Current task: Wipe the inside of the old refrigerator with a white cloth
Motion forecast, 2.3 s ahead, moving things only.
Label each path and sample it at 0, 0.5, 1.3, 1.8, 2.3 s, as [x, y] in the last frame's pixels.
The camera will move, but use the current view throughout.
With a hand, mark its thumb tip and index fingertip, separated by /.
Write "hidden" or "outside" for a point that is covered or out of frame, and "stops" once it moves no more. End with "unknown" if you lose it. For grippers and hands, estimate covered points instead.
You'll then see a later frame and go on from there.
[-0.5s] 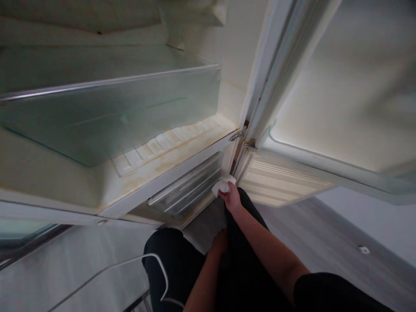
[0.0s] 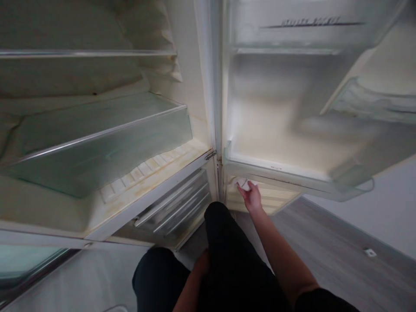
white cloth: [243, 183] [239, 193] [234, 209] [265, 197] [297, 184]
small ribbed freezer door: [263, 196] [263, 196] [266, 187] [269, 188] [264, 185]

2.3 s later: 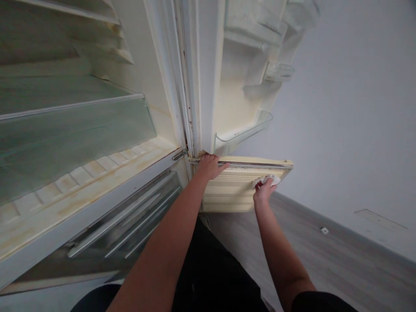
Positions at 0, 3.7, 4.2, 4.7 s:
white cloth: [268, 180] hidden [214, 195] [239, 183]
small ribbed freezer door: [239, 185] [250, 184] [254, 183] [253, 182]

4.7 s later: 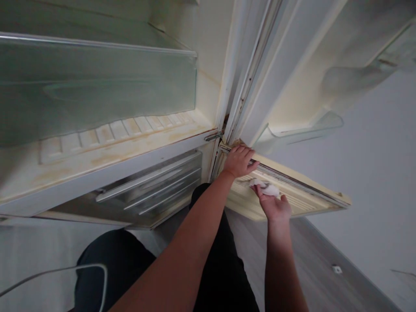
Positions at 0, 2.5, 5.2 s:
white cloth: [266, 188] [252, 205] [235, 201]
right hand: [282, 194]/[271, 180] [262, 197]/[256, 196] [241, 197]/[238, 193]

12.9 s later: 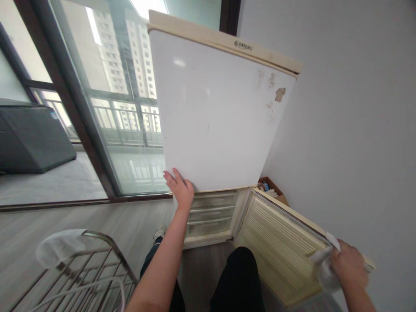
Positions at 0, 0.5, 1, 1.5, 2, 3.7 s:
white cloth: [326, 267] [325, 270] [326, 263] [327, 256] [324, 273] [271, 298]
small ribbed freezer door: [289, 251] [290, 250] [289, 245] [288, 241] [280, 248] [257, 247]
left hand: [187, 181]/[173, 170] [189, 178]/[179, 170] [212, 293]/[209, 289] outside outside outside

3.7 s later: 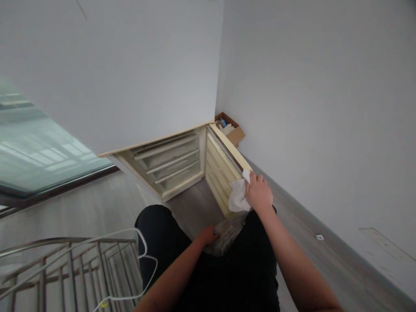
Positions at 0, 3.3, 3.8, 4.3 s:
white cloth: [239, 195] hidden [213, 242] [205, 221]
small ribbed freezer door: [224, 172] [179, 164] stops
small gray stool: [226, 236] hidden [196, 270] [196, 270]

